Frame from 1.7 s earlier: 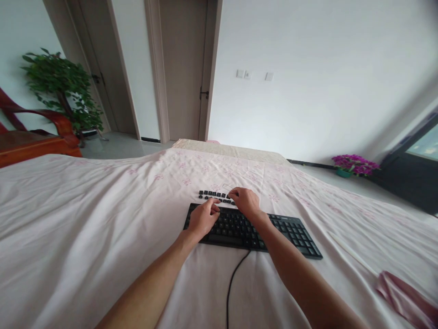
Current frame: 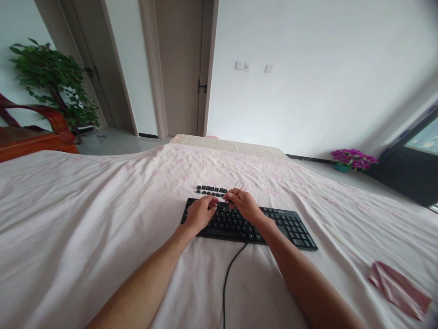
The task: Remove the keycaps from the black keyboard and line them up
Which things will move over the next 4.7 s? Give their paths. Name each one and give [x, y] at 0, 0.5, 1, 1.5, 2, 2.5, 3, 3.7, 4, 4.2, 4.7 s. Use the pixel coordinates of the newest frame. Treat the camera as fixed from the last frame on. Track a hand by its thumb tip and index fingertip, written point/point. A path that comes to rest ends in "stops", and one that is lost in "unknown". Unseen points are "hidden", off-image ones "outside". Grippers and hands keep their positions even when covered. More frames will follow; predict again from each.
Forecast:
wire keycap puller: [234, 194] [231, 199] [233, 203] [230, 204] [223, 204] hidden hidden [241, 194] [239, 196] [239, 197] [236, 198]
black keycap: hidden hidden hidden [223, 205] [219, 204] [231, 191] stops
left hand: [215, 207]/[219, 202] [215, 208]/[219, 204] [225, 216]/[224, 207] [220, 209]/[221, 203] stops
right hand: [228, 193]/[225, 199] [227, 198]/[224, 204] [231, 201]/[227, 208] [232, 205]/[226, 207] [222, 204]/[220, 206] [232, 189]/[233, 191] [230, 188]/[232, 190] [235, 194]/[232, 197] [234, 197]/[232, 203] [234, 200]/[232, 205] [228, 201]/[227, 206]

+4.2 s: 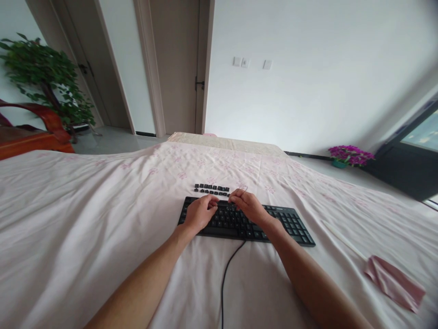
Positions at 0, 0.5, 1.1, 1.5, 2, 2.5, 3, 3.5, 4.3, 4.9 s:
wire keycap puller: [237, 195] [234, 196] [234, 203] [234, 205] [233, 206] [233, 200] [221, 204] hidden hidden [248, 199]
black keycap: hidden hidden hidden hidden hidden [228, 202] [219, 205] [233, 190] stops
right hand: [232, 198]/[230, 203] [226, 199]/[225, 204] [232, 202]/[229, 208] [235, 204]/[231, 209] [234, 205]/[227, 210] [236, 198]/[230, 200] [223, 205]/[223, 205] [235, 189]/[235, 189] [236, 180]/[237, 185] [241, 197]/[240, 199]

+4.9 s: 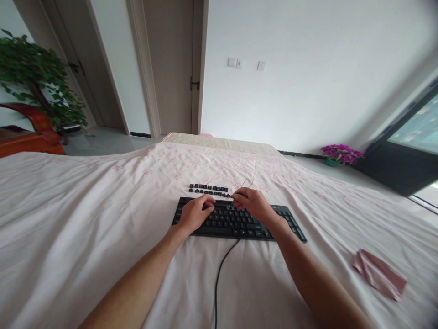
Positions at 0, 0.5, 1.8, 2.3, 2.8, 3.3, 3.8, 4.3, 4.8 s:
wire keycap puller: [241, 197] [235, 199] [240, 200] [239, 201] [234, 198] [224, 222] [222, 210] [227, 199] [228, 201]
left hand: [212, 208]/[214, 203] [212, 208]/[215, 204] [213, 209]/[216, 204] [227, 211]/[226, 207] [216, 201]/[219, 194] [214, 202]/[217, 195] [214, 203]/[218, 196] [220, 208]/[220, 204] [220, 204]/[219, 202]
right hand: [234, 196]/[233, 198] [227, 202]/[225, 203] [237, 199]/[231, 208] [238, 200]/[227, 204] [236, 199]/[229, 198] [226, 224]/[219, 221] [223, 211]/[221, 211] [223, 202]/[223, 201] [224, 202]/[219, 200]

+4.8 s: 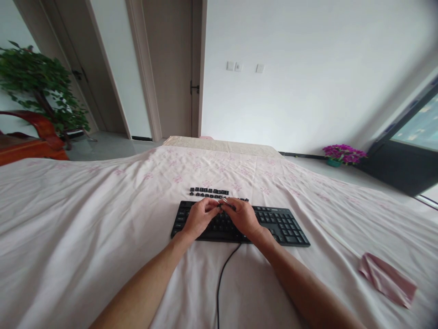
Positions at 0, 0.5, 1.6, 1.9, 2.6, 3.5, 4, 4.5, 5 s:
wire keycap puller: [229, 204] [229, 204] [238, 194] hidden hidden [248, 196] [242, 205] [242, 204] [246, 202]
black keycap: [220, 205] [221, 204] [232, 196] stops
right hand: [224, 205]/[219, 203] [224, 205]/[220, 203] [235, 197]/[234, 195] [236, 191]/[235, 189] [234, 192]/[234, 190] [242, 198]/[241, 202] [231, 208]/[230, 210] [236, 203]/[232, 209] [244, 201]/[239, 209]

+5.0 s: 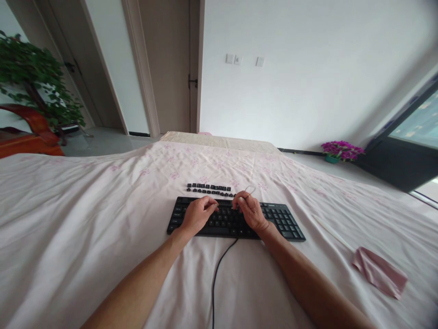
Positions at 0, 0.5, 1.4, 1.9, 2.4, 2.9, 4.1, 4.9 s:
wire keycap puller: [242, 197] [239, 201] [235, 193] [225, 202] hidden hidden hidden [286, 191]
black keycap: hidden hidden [225, 200] [217, 204] [233, 190] stops
left hand: [216, 205]/[218, 206] [223, 211]/[224, 205] [217, 207]/[219, 201] [217, 209]/[216, 202] [217, 210]/[218, 202] [216, 210]/[219, 205] [189, 191]/[190, 188] [185, 197]/[188, 194]
right hand: [241, 197]/[236, 204] [235, 200]/[227, 206] [232, 199]/[225, 200] [220, 205]/[220, 205] [236, 190]/[236, 190] [237, 188]/[236, 188] [291, 209]/[294, 217] [281, 187]/[273, 191]

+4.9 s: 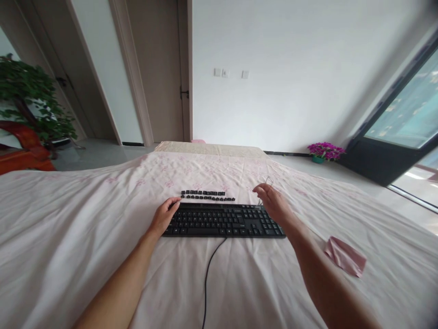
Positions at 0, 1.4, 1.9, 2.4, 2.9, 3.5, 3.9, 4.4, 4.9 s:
wire keycap puller: [264, 192] [231, 201] [232, 199] [236, 201] [238, 202] [236, 204] [229, 203] [222, 205] [231, 196]
left hand: [179, 203]/[181, 200] [179, 205]/[182, 201] [179, 205]/[182, 202] [179, 205]/[182, 201] [222, 214]/[222, 202] [223, 213]/[224, 208] [220, 210]/[221, 206] [219, 209]/[219, 205] [217, 210]/[219, 202]
right hand: [259, 189]/[254, 193] [225, 202]/[223, 207] [227, 200]/[223, 206] [233, 201]/[227, 208] [235, 201]/[227, 206] [232, 204]/[224, 207] [232, 202]/[226, 203] [224, 206]/[219, 205] [228, 196]/[228, 197]

